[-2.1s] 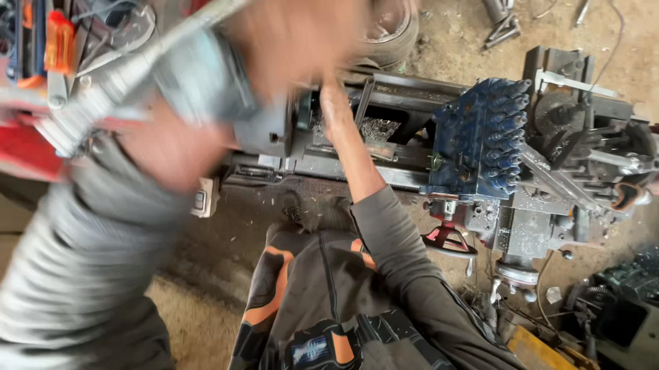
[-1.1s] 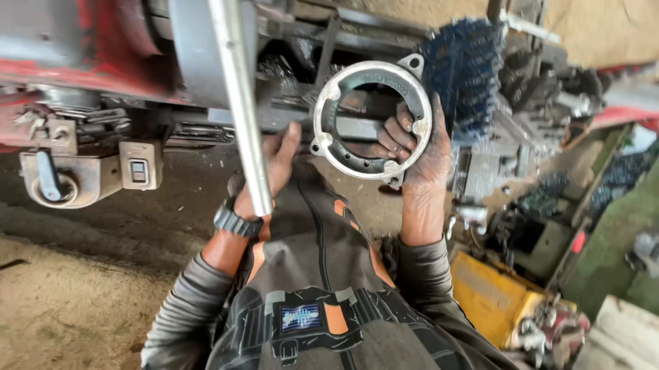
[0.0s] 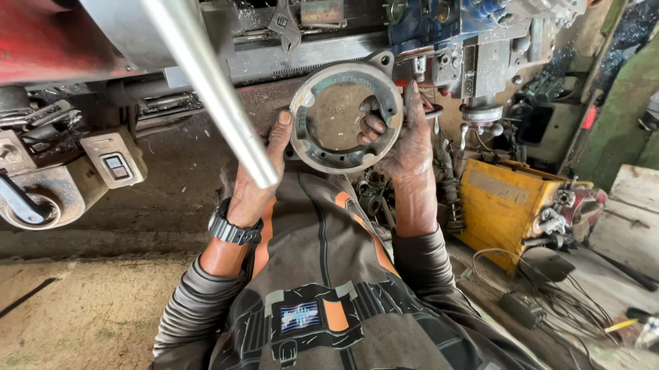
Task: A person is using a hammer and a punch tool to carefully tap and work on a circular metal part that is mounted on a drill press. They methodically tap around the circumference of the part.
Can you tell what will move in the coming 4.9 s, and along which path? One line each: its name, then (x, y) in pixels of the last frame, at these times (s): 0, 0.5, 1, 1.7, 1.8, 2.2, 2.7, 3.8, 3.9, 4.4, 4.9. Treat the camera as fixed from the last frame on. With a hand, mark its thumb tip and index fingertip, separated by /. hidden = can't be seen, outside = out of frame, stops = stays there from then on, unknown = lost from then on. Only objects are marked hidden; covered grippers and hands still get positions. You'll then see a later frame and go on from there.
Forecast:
metal ring flange with three lugs: (345, 117) (455, 138) (514, 144) (510, 159) (507, 156) (502, 157) (499, 165) (479, 176) (477, 171) stops
left hand: (287, 121)/(277, 145) (440, 151)/(429, 138) (483, 145)/(504, 122) (470, 164)/(488, 134) (466, 160)/(485, 131) (467, 161)/(484, 134) (458, 165)/(475, 144) (435, 164)/(460, 159) (440, 168)/(464, 163) (452, 180)/(467, 159) (441, 175)/(459, 159)
right hand: (417, 91)/(363, 113) (520, 119)/(463, 130) (610, 126)/(533, 96) (578, 140)/(513, 129) (573, 139)/(512, 132) (562, 138)/(506, 137) (561, 146)/(517, 147) (554, 172)/(498, 134) (543, 157)/(494, 128) (534, 143)/(496, 147) (532, 144)/(493, 149)

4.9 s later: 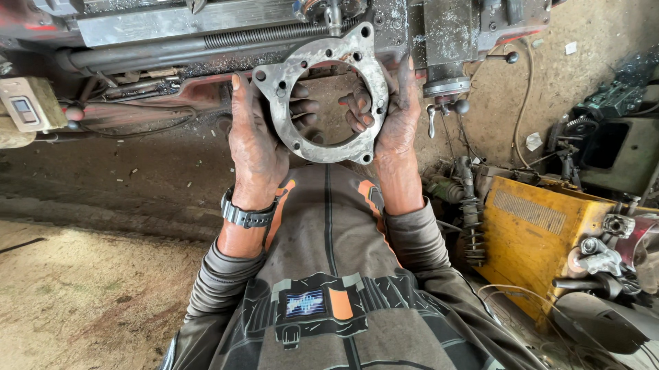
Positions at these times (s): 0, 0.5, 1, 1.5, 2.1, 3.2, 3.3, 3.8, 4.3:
metal ring flange with three lugs: (328, 99) (318, 96) (316, 100) (321, 99) (318, 99) (334, 96) (335, 97) (333, 107) (327, 113)
left hand: (235, 86)/(295, 83) (223, 82)/(285, 81) (219, 84)/(278, 87) (228, 81)/(284, 84) (228, 85)/(292, 95) (238, 81)/(299, 70) (237, 80)/(300, 67) (232, 92)/(296, 80) (229, 98)/(294, 87)
right hand: (411, 70)/(354, 76) (402, 66)/(352, 60) (406, 71)/(355, 54) (413, 70)/(352, 55) (408, 64)/(351, 60) (419, 68)/(368, 96) (418, 68)/(356, 67) (413, 80)/(355, 83) (406, 88)/(364, 99)

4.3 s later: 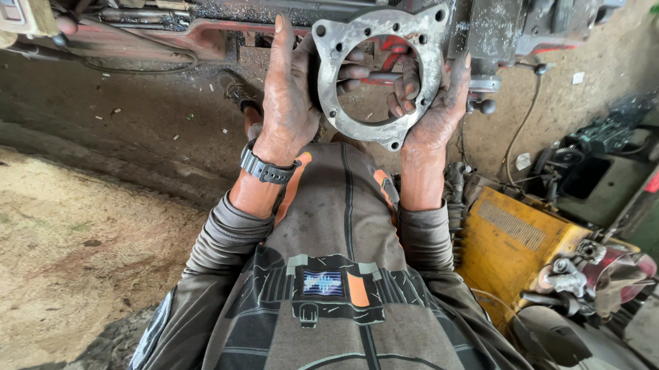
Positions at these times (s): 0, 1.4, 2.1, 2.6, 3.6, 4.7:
metal ring flange with three lugs: (378, 75) (373, 68) (373, 67) (383, 70) (398, 67) (394, 67)
left hand: (280, 30)/(348, 38) (263, 20)/(348, 29) (264, 21)/(352, 18) (273, 24)/(365, 22) (293, 13)/(363, 6) (286, 17)/(357, 20)
right hand: (468, 65)/(417, 69) (470, 59)/(419, 43) (468, 50)/(418, 64) (473, 53)/(417, 60) (471, 53)/(427, 50) (472, 52)/(430, 49)

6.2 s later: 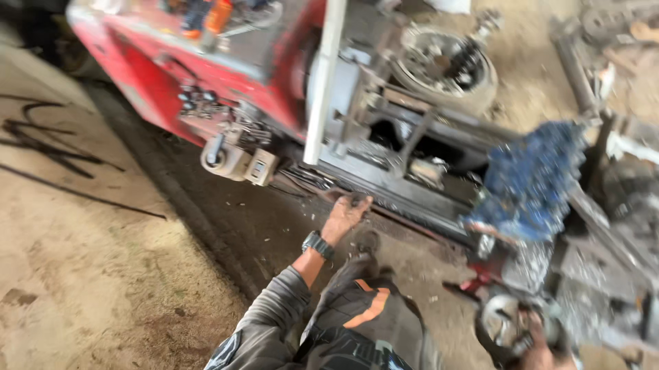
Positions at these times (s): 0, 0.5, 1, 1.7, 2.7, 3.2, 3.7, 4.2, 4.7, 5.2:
dark-handled pointed hand tool: hidden hidden hidden hidden hidden hidden hidden (553, 280) (570, 276) (547, 280)
left hand: (367, 199)/(363, 206) (265, 29)/(262, 31) (326, 41)/(326, 40) (381, 267)/(365, 269) (550, 274)/(543, 267) (516, 268)/(511, 263) (501, 254)/(495, 250) (556, 296)/(541, 287) (563, 282)/(545, 289) (551, 290)/(531, 289)

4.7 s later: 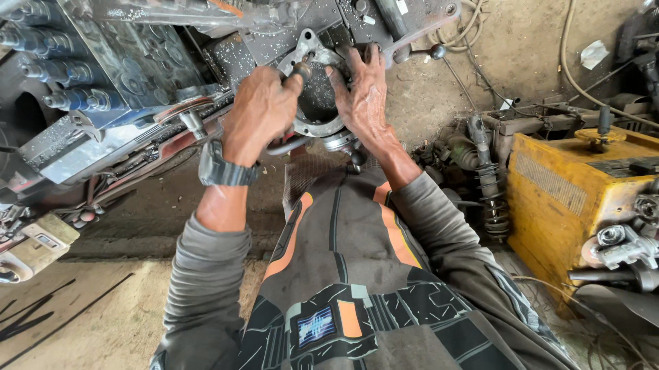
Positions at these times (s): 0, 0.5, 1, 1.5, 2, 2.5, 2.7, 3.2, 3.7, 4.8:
metal ring flange with three lugs: (316, 90) (310, 87) (312, 89) (316, 92) (315, 92) (316, 91) (317, 91) (317, 92) (327, 98) (312, 94)
dark-handled pointed hand tool: (301, 71) (304, 89) (301, 89) (300, 78) (299, 71) (299, 71) (298, 73) (302, 65) hidden (302, 59)
left hand: (302, 85)/(292, 114) (307, 102)/(307, 109) (304, 108)/(297, 103) (297, 100)/(291, 81) (295, 102)/(292, 74) (280, 105)/(290, 77) (281, 115)/(289, 77) (295, 85)/(286, 72) (305, 83)/(294, 96) (301, 67)/(294, 92)
right hand: (330, 73)/(344, 55) (331, 73)/(339, 50) (333, 73)/(339, 51) (320, 69)/(339, 38) (331, 76)/(339, 52) (332, 76)/(339, 52) (332, 73)/(338, 51) (332, 75)/(336, 54) (331, 77)/(339, 53) (327, 73)/(333, 51)

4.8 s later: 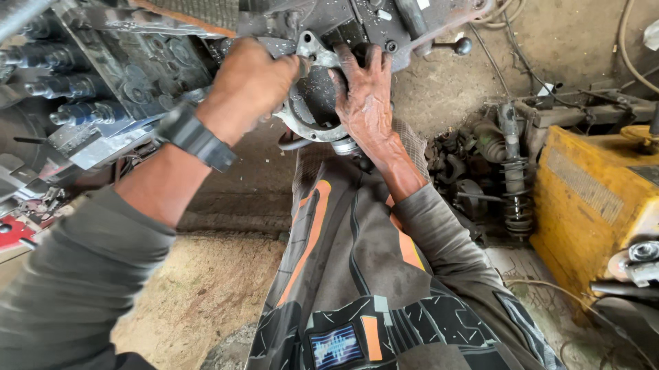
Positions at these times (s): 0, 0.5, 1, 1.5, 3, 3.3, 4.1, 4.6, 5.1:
metal ring flange with three lugs: (317, 95) (319, 94) (320, 91) (327, 94) (295, 107) stops
dark-handled pointed hand tool: (303, 65) (298, 72) (303, 68) hidden (286, 100) (282, 99) (286, 99) (286, 92) (273, 82)
lathe handwheel with dial and crank: (351, 150) (351, 150) (351, 150) (351, 150) (355, 160) (343, 159) (368, 152) (366, 152) (359, 150)
left hand: (302, 73)/(294, 100) (304, 101)/(307, 110) (311, 101)/(306, 109) (310, 101)/(298, 110) (294, 128)/(272, 120) (290, 130)/(270, 122) (292, 129)/(274, 126) (288, 128)/(269, 113) (272, 124)/(253, 105)
right hand: (333, 74)/(340, 48) (332, 74)/(340, 49) (329, 75)/(337, 51) (327, 79)/(338, 50) (373, 151)/(351, 146) (351, 184)/(359, 173) (378, 175)/(390, 181) (344, 175)/(349, 173) (355, 188)/(368, 198)

